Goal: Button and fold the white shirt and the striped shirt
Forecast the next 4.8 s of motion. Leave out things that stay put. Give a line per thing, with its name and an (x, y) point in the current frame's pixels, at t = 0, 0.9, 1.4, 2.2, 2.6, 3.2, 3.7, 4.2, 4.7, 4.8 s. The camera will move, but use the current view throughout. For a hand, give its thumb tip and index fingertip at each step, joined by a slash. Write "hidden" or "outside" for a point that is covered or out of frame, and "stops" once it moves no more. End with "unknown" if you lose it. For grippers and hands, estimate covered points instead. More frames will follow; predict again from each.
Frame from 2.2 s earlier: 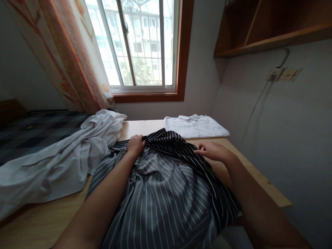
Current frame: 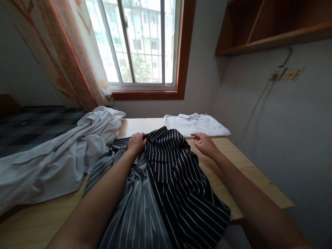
left hand: (146, 138)/(145, 138) (147, 139)/(145, 138) (147, 138)/(145, 138) (147, 139)/(146, 138) (151, 139)/(149, 139) (151, 139)/(152, 135) (166, 147)/(166, 140) (166, 147)/(165, 136) (167, 150)/(166, 139) (167, 151)/(166, 140)
right hand: (193, 140)/(189, 136) (196, 133)/(192, 134) (203, 137)/(202, 144) (201, 145)/(201, 149) (211, 130)/(208, 132) (210, 138)/(211, 133) (188, 147)/(188, 140) (192, 147)/(193, 148) (210, 143)/(208, 136) (213, 142)/(211, 139)

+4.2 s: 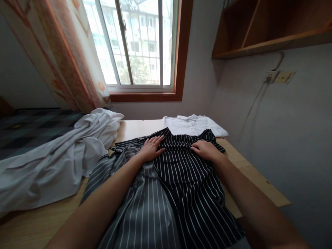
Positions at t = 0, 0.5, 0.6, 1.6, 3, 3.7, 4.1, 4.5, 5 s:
left hand: (165, 149)/(164, 137) (166, 151)/(165, 141) (167, 152)/(165, 141) (168, 152)/(166, 141) (175, 132)/(171, 136) (151, 132)/(151, 130) unknown
right hand: (191, 148)/(192, 149) (209, 144)/(206, 137) (211, 143)/(209, 140) (203, 137)/(201, 135) (187, 150)/(183, 147) (189, 148)/(188, 143) (190, 148)/(191, 144) (175, 157)/(170, 150) (167, 158)/(164, 150)

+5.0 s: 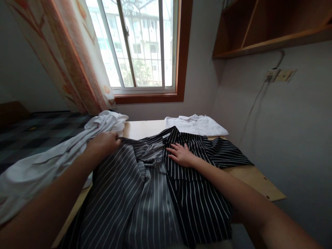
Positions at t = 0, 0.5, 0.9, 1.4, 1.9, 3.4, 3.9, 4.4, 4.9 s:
black and white striped shirt: (163, 185) (171, 190) (172, 183) (173, 182) (172, 182) (172, 184) (174, 187) stops
left hand: (123, 140)/(120, 142) (179, 177)/(182, 172) (190, 216)/(197, 193) (155, 153)/(166, 149) (154, 138)/(155, 139) (159, 164)/(160, 154) (160, 173)/(161, 156) (158, 162)/(163, 157) (160, 146)/(161, 146)
right hand: (168, 156)/(166, 149) (172, 152)/(170, 151) (169, 164)/(169, 160) (169, 160)/(169, 160) (171, 158)/(168, 149) (184, 152)/(181, 146) (191, 158)/(189, 153) (174, 148)/(170, 145) (168, 150)/(170, 150)

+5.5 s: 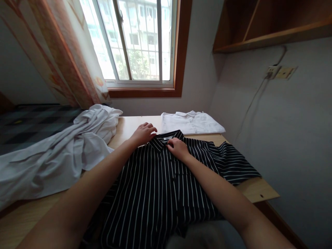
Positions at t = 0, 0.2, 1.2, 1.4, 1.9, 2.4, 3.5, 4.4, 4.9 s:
left hand: (154, 135)/(155, 134) (141, 142)/(138, 144) (119, 147)/(117, 142) (109, 148)/(102, 151) (97, 161)/(90, 161) (77, 158)/(66, 161) (146, 137)/(145, 137) (147, 157)/(145, 146) (168, 153)/(170, 146)
right hand: (167, 145)/(168, 146) (168, 145)/(167, 145) (171, 145)/(171, 143) (172, 144)/(171, 143) (171, 144)/(170, 143) (171, 144)/(170, 143) (169, 144)/(167, 144) (168, 145)/(168, 144) (179, 138)/(173, 135)

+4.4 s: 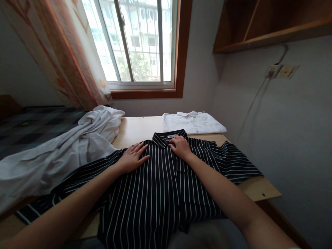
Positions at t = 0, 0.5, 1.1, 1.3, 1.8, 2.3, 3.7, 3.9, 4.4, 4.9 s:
left hand: (148, 156)/(147, 146) (170, 153)/(171, 145) (172, 154)/(172, 145) (171, 154)/(172, 145) (172, 154)/(171, 145) (172, 154)/(171, 146) (169, 157)/(169, 146) (169, 157)/(169, 146) (170, 157)/(169, 146) (161, 149)/(158, 140)
right hand: (170, 145)/(169, 144) (180, 137)/(174, 135) (191, 137)/(195, 142) (196, 141)/(201, 144) (192, 136)/(191, 137) (181, 144)/(183, 143) (176, 145)/(177, 141) (183, 146)/(182, 140) (204, 143)/(199, 140) (175, 141)/(172, 140)

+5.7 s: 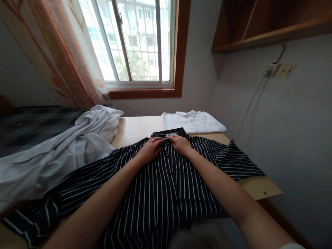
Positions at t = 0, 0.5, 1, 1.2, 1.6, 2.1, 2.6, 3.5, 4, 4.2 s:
left hand: (160, 148)/(164, 141) (162, 147)/(164, 141) (168, 156)/(166, 143) (168, 157)/(166, 143) (168, 156)/(166, 144) (162, 144)/(164, 144) (162, 148)/(164, 146) (163, 144)/(168, 145) (164, 145)/(168, 145) (165, 147)/(167, 146)
right hand: (172, 141)/(167, 137) (178, 138)/(174, 138) (189, 129)/(191, 128) (184, 132)/(184, 130) (177, 143)/(172, 138) (167, 148)/(168, 140) (167, 151)/(168, 149) (165, 149)/(171, 144) (172, 145)/(169, 144) (172, 143)/(169, 141)

